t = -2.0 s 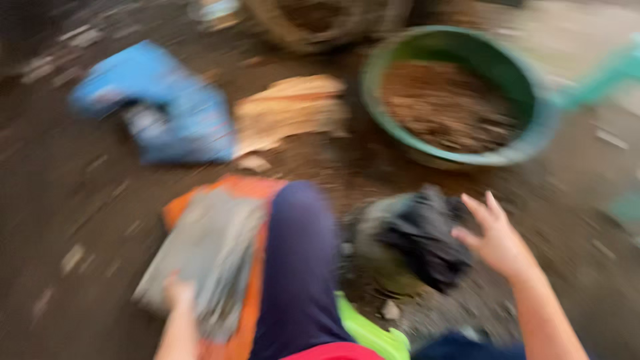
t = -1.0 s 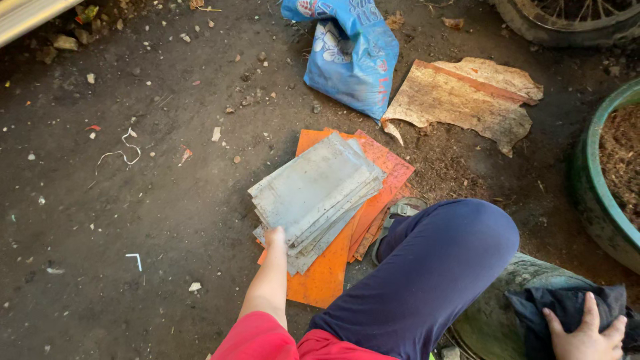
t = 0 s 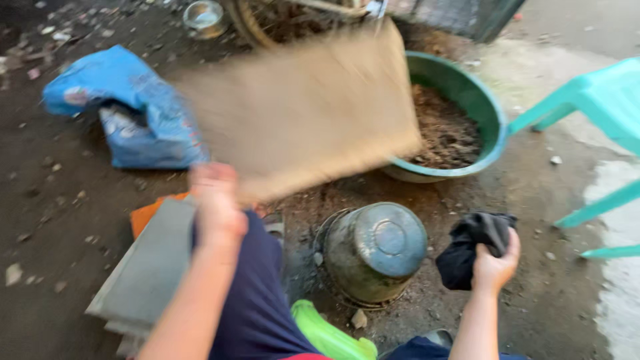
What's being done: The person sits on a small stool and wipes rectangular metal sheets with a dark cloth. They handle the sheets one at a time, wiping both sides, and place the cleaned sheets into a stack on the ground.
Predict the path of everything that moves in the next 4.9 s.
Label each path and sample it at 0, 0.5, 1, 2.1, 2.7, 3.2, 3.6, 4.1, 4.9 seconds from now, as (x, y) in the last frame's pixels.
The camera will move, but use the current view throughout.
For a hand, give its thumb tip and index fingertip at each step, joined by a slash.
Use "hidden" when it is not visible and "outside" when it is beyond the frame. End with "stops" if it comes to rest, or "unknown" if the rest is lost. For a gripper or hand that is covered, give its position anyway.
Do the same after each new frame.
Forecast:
dark cloth: (472, 248) (382, 226) (469, 236) (493, 281) (440, 277) (462, 272) (371, 217) (447, 228) (373, 211)
grey rectangular metal sheet: (300, 110) (390, 236) (391, 229) (395, 233) (385, 231) (382, 236) (380, 239) (372, 231) (386, 227)
left hand: (229, 166)/(221, 168) (337, 219)/(340, 216) (337, 209)/(330, 207) (344, 182)/(334, 170) (363, 187)/(337, 179) (356, 225)/(352, 193) (347, 240)/(340, 240) (343, 229)/(336, 229) (333, 194)/(321, 207)
right hand: (480, 236)/(512, 217) (392, 243)/(394, 209) (472, 243)/(474, 229) (512, 255)/(513, 238) (444, 273)/(432, 248) (467, 268)/(471, 241) (377, 248)/(369, 222) (437, 240)/(432, 224) (361, 219)/(358, 204)

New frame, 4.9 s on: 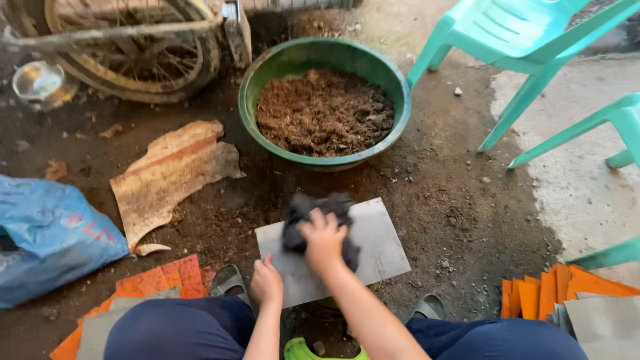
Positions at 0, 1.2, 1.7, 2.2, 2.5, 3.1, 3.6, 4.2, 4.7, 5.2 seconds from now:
dark cloth: (318, 225) (391, 229) (348, 204) (403, 218) (438, 181) (411, 199) (401, 265) (436, 250) (378, 219) (336, 211)
grey rectangular metal sheet: (333, 250) (326, 254) (330, 256) (323, 245) (342, 234) (333, 240) (328, 238) (339, 264) (321, 249) (333, 242)
left hand: (267, 234)/(263, 251) (267, 232)/(263, 240) (262, 221)/(262, 221) (259, 216)/(257, 215) (275, 210)/(272, 199) (272, 219)/(269, 210) (257, 221)/(254, 211) (322, 279)/(328, 275) (257, 242)/(272, 240) (267, 240)/(269, 247)
right hand: (310, 237)/(301, 223) (377, 252)/(374, 224) (346, 235)/(332, 217) (407, 213)/(399, 193) (444, 182)/(444, 155) (426, 203)/(413, 189) (393, 241)/(390, 219) (445, 237)/(460, 212) (386, 222)/(377, 194) (334, 223)/(327, 213)

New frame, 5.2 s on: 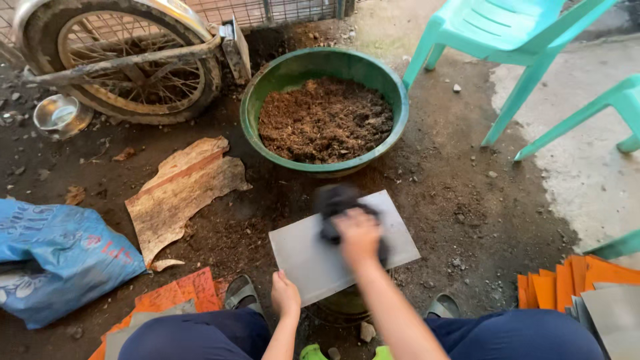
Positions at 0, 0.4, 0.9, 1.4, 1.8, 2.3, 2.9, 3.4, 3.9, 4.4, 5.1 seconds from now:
dark cloth: (345, 215) (441, 207) (324, 224) (441, 237) (424, 254) (440, 264) (301, 263) (396, 205) (325, 250) (428, 223) (400, 221)
grey rectangular metal sheet: (344, 247) (340, 252) (352, 262) (345, 257) (342, 261) (336, 269) (342, 269) (334, 273) (340, 268) stops
left hand: (277, 249)/(280, 256) (276, 247)/(275, 252) (283, 254)/(283, 264) (256, 225)/(230, 223) (300, 243)/(271, 247) (317, 275)/(298, 250) (268, 269)/(268, 276) (265, 254)/(267, 265) (268, 247)/(267, 259) (270, 240)/(269, 250) (268, 240)/(268, 248)
right hand: (344, 227)/(336, 218) (437, 198)/(431, 183) (330, 239)/(317, 227) (448, 213)/(441, 194) (417, 246)/(396, 230) (431, 250)/(409, 230) (299, 278)/(287, 260) (392, 203)/(392, 197) (316, 269)/(303, 252) (428, 221)/(424, 201) (403, 207)/(394, 194)

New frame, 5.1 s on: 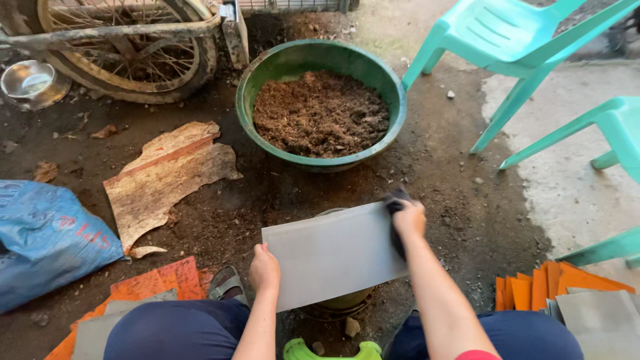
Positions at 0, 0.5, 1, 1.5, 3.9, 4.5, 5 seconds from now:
dark cloth: (398, 215) (416, 280) (436, 206) (383, 193) (346, 243) (321, 224) (324, 224)
grey rectangular metal sheet: (335, 255) (346, 273) (345, 316) (337, 314) outside stops
grey rectangular metal sheet: (95, 332) (95, 332) (95, 332) (95, 332) (95, 332) (95, 332) outside
left hand: (265, 226)/(264, 235) (260, 229)/(259, 237) (270, 204)/(271, 197) (268, 217)/(266, 213) (46, 311)/(44, 309) outside outside
right hand: (400, 202)/(391, 189) (413, 252)/(404, 234) (439, 200)/(436, 170) (384, 199)/(375, 186) (445, 212)/(456, 189) (308, 235)/(307, 213) (311, 234)/(311, 213)

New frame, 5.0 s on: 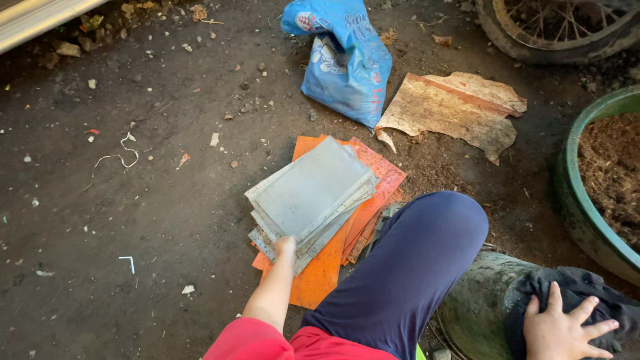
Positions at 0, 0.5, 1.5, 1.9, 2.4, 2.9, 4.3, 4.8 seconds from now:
dark cloth: (570, 305) (575, 311) (603, 329) outside outside (537, 274) (580, 293) outside
grey rectangular metal sheet: (312, 188) (325, 180) (369, 188) (541, 127) outside outside stops
left hand: (299, 223)/(295, 229) (328, 215)/(334, 224) (322, 172)/(326, 166) (406, 153)/(418, 137) (508, 302)/(521, 298) (530, 253)/(519, 254) (539, 255)/(517, 253) (545, 259)/(522, 258)
right hand: (531, 290)/(558, 278) (533, 291)/(556, 281) (533, 314)/(605, 301) outside outside (521, 285)/(526, 260) (496, 270)/(535, 253) outside

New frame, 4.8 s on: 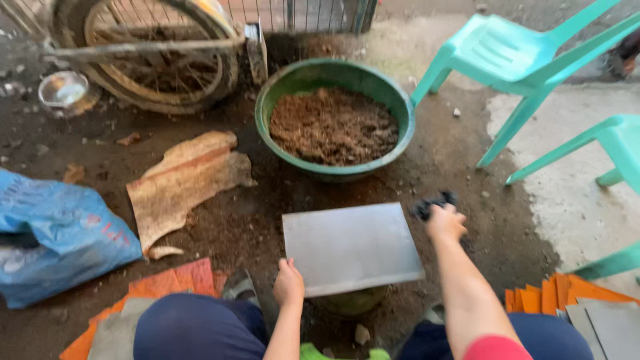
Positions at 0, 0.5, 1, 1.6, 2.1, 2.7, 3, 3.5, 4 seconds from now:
dark cloth: (438, 212) (325, 235) (427, 231) (461, 211) (473, 209) (458, 217) (434, 232) (329, 231) (412, 210)
grey rectangular metal sheet: (352, 249) (358, 249) (351, 255) (369, 249) (365, 250) (358, 254) stops
left hand: (292, 237)/(287, 247) (295, 235)/(296, 249) (294, 243)/(294, 254) (379, 272)/(374, 267) (345, 211)/(336, 206) (310, 281)/(305, 281) (292, 242)/(287, 238) (302, 246)/(309, 245) (305, 247)/(308, 251)
right hand: (427, 215)/(426, 202) (319, 271)/(316, 240) (428, 247)/(432, 231) (468, 214)/(473, 192) (474, 215)/(480, 193) (463, 220)/(466, 195) (461, 232)/(450, 202) (302, 263)/(305, 238) (405, 209)/(413, 196)

